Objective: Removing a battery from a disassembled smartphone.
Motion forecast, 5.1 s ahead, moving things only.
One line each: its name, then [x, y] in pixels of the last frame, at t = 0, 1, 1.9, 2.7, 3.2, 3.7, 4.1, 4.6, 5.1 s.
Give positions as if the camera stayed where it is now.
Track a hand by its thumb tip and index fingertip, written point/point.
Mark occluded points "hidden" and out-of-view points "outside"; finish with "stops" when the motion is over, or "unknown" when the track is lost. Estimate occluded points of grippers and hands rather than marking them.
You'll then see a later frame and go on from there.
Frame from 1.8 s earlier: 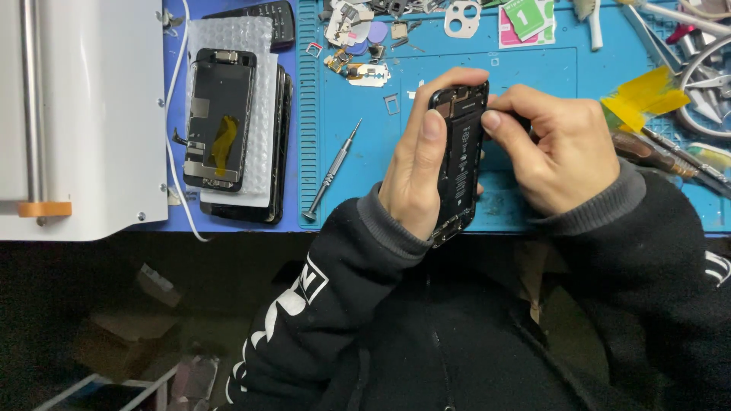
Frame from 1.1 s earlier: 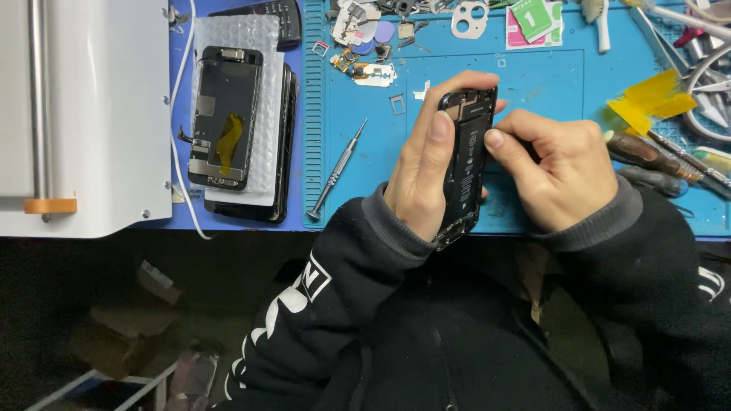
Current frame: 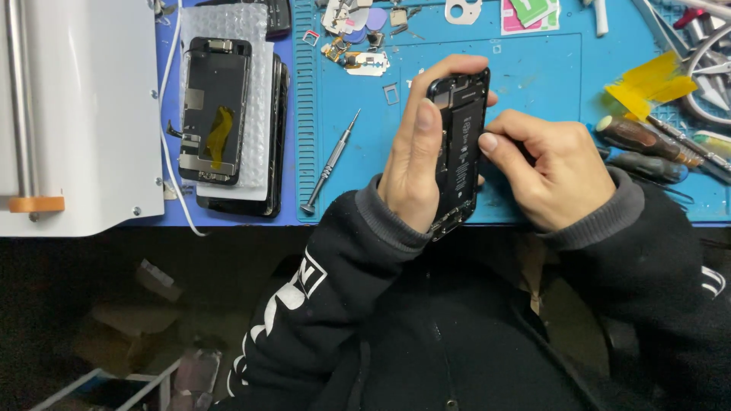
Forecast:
opened black smartphone chassis: [457, 152] [445, 153] [422, 146] [445, 147] [444, 144] [446, 142] [454, 149] stops
black phone battery: [461, 156] [457, 161] [437, 149] [458, 154] [456, 152] [455, 150] [463, 159] stops
left hand: [419, 106]/[468, 74] [417, 112]/[455, 85] [364, 86]/[450, 97] [411, 94]/[450, 82] [412, 92]/[453, 76] [407, 88]/[454, 74] [416, 94]/[469, 76] [408, 88]/[475, 65] [421, 89]/[470, 65]
right hand: [484, 143]/[483, 145] [474, 175]/[475, 170] [500, 156]/[492, 158] [478, 167]/[476, 156] [475, 166]/[470, 153] [478, 161]/[475, 151] [494, 129]/[491, 125] [498, 116]/[495, 111] [502, 118]/[496, 111]

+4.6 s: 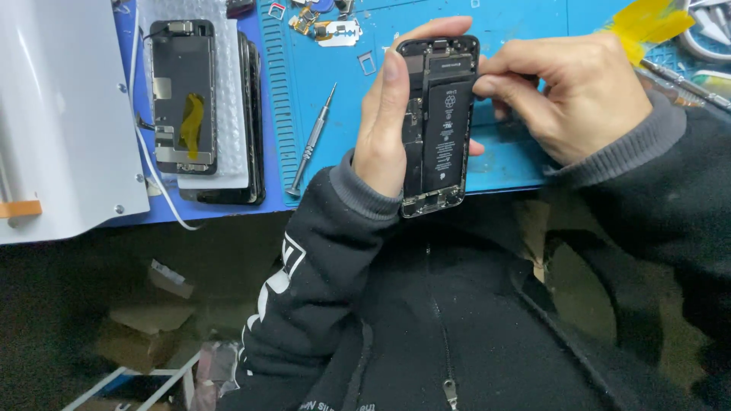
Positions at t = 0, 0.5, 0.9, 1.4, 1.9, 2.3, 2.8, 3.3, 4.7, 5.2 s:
opened black smartphone chassis: [436, 126] [440, 126] [444, 116] [457, 97] [454, 99] [458, 97] [474, 100] [475, 100] [462, 94] [462, 95]
black phone battery: [448, 135] [450, 140] [455, 125] [466, 108] [463, 111] [467, 114] [482, 126] [481, 127] [474, 123] [474, 130]
left hand: [379, 59]/[455, 28] [396, 61]/[450, 30] [396, 69]/[445, 19] [458, 148]/[430, 71] [487, 140]/[429, 72] [492, 140]/[427, 83] [496, 147]/[443, 102] [489, 154]/[443, 104] [485, 156]/[436, 113] [484, 154]/[441, 118]
right hand: [486, 85]/[483, 80] [490, 86]/[484, 79] [501, 75]/[485, 62] [517, 63]/[503, 49] [512, 69]/[501, 54] [512, 74]/[503, 54] [540, 92]/[529, 80] [522, 126]/[523, 110] [507, 121]/[503, 108] [505, 125]/[504, 108]

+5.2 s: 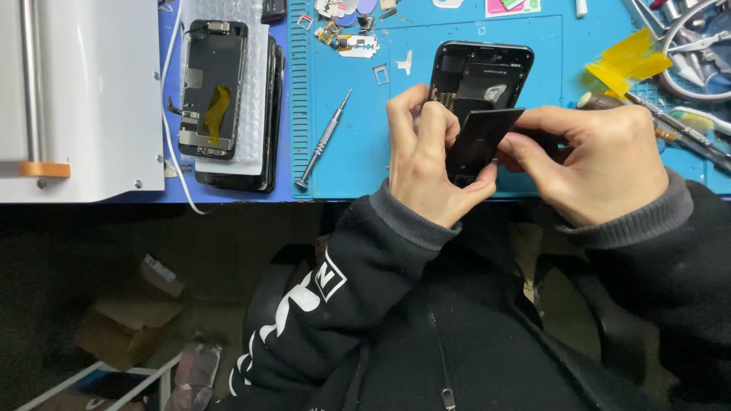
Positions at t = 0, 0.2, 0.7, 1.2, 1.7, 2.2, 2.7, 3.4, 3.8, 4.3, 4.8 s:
opened black smartphone chassis: [472, 108] [470, 109] [467, 111] [467, 109] [499, 128] [474, 117] [467, 111] [472, 119] [435, 95] [394, 120] [395, 127]
black phone battery: [481, 142] [480, 143] [483, 144] [481, 136] [508, 152] [489, 139] [490, 134] [498, 136] [471, 119] [408, 138] [411, 144]
left hand: [488, 165]/[452, 127] [489, 164]/[454, 130] [487, 160]/[457, 134] [498, 165]/[460, 122] [514, 210]/[452, 95] [435, 103]/[481, 90] [431, 95]/[472, 86] [434, 86]/[478, 75] [404, 132]/[398, 38] [313, 133]/[379, 44] [314, 127]/[395, 68]
right hand: [510, 139]/[509, 124] [509, 136]/[507, 121] [508, 133]/[505, 118] [537, 147]/[547, 98] [521, 148]/[535, 111] [506, 131]/[509, 90] [505, 130]/[515, 83] [523, 119]/[532, 82] [495, 148]/[494, 99] [416, 186]/[428, 119] [425, 185]/[431, 128]

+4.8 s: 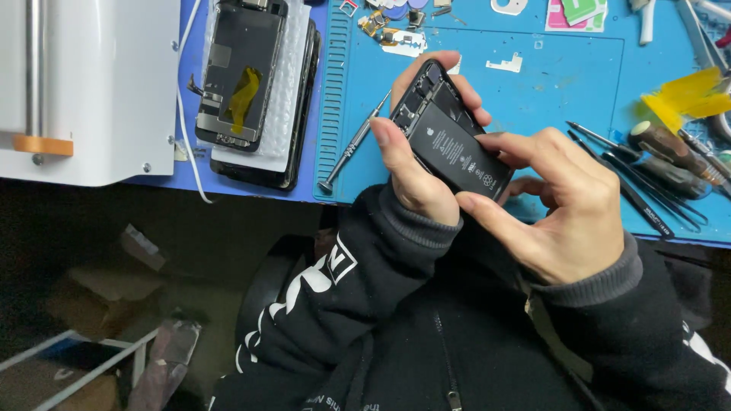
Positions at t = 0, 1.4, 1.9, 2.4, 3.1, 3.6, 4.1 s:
opened black smartphone chassis: [445, 131] [467, 157] [465, 145] [492, 162] [486, 158] [532, 119] [541, 117]
black phone battery: [459, 152] [633, 146] [611, 128] [598, 135] [580, 154] [620, 155] [625, 151]
white adhesive scrap: hidden hidden [466, 192] [490, 217] [486, 210] [498, 176] [506, 172]
left hand: [364, 121]/[451, 68] [387, 88]/[464, 60] [382, 87]/[452, 77] [394, 85]/[477, 69] [395, 81]/[468, 80] [503, 144]/[483, 83] [492, 132]/[459, 54]
right hand: [467, 196]/[484, 138] [659, 188]/[608, 161] [643, 160]/[594, 132] [621, 168]/[563, 140] [551, 202]/[564, 141] [551, 183]/[601, 122] [559, 180]/[606, 117]

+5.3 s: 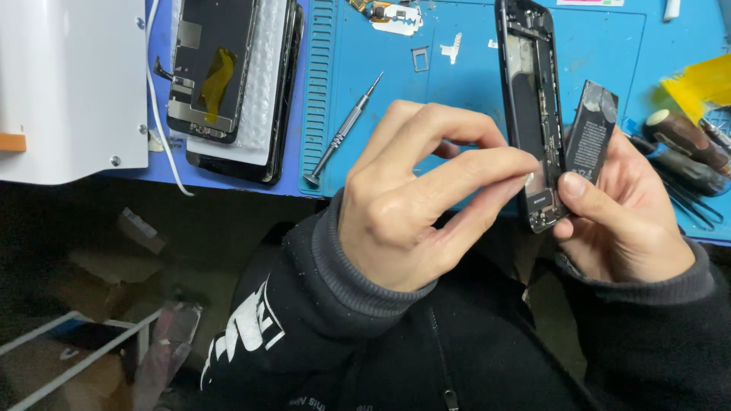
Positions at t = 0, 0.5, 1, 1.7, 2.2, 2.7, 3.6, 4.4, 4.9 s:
opened black smartphone chassis: [532, 114] [541, 106] [545, 96] [562, 98] [535, 111] [584, 111] [493, 192] [499, 192] [494, 190]
black phone battery: [591, 135] [613, 134] [644, 148] [635, 155] [620, 152] [682, 157] [595, 189] [590, 184] [628, 173]
white adhesive scrap: [529, 179] [519, 167] [503, 152] [508, 155] [493, 162] [424, 165] hidden hidden hidden
thin black adhesive strip: hidden hidden hidden hidden hidden [559, 133] [491, 213] [500, 214] [505, 217]
left hand: [506, 181]/[517, 161] [493, 178]/[509, 151] [481, 173]/[496, 142] [495, 153]/[485, 155] [486, 162]/[483, 162] [411, 146]/[431, 151] [403, 235]/[400, 228] [427, 229]/[458, 210] [379, 195]/[411, 166]
right hand: [567, 177]/[563, 115] [564, 173]/[583, 109] [559, 175]/[642, 114] [555, 172]/[626, 113] [555, 178]/[608, 109] [590, 180]/[652, 110] [556, 224]/[575, 168] [577, 200]/[603, 163] [624, 186]/[629, 158]

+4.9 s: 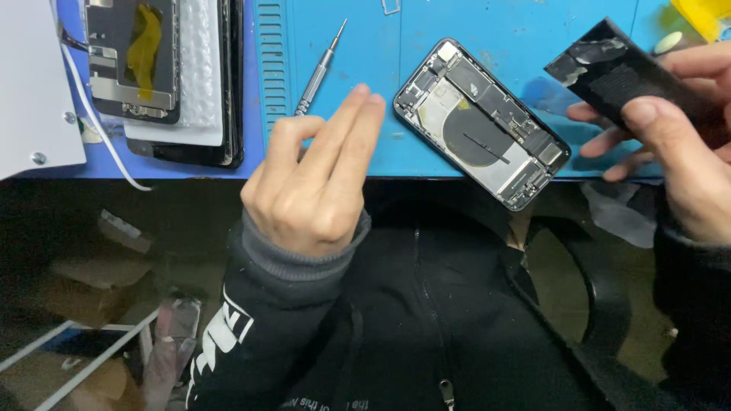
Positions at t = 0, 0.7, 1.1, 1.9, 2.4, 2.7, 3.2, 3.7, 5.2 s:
black phone battery: [630, 85] [631, 103] [643, 108] [560, 113] [540, 118] [598, 71] [572, 84] [564, 95] [580, 92]
thin black adhesive strip: [485, 148] [485, 148] [496, 145] [528, 136] [512, 142] [560, 101] [534, 113] [531, 126] [373, 9]
left hand: [341, 140]/[372, 96] [456, 153]/[456, 148] [477, 142]/[469, 128] [485, 133]/[469, 137] [490, 151]/[489, 125] [437, 119]/[425, 106] [486, 126]/[491, 105] [375, 134]/[379, 79] [410, 100]/[401, 30]
right hand: [628, 100]/[631, 68] [643, 105]/[659, 79] [655, 108]/[677, 81] [538, 145]/[557, 112] [533, 138]/[547, 114] [587, 101]/[592, 94] [570, 97]/[577, 93] [568, 111]/[577, 103] [602, 106]/[661, 47]

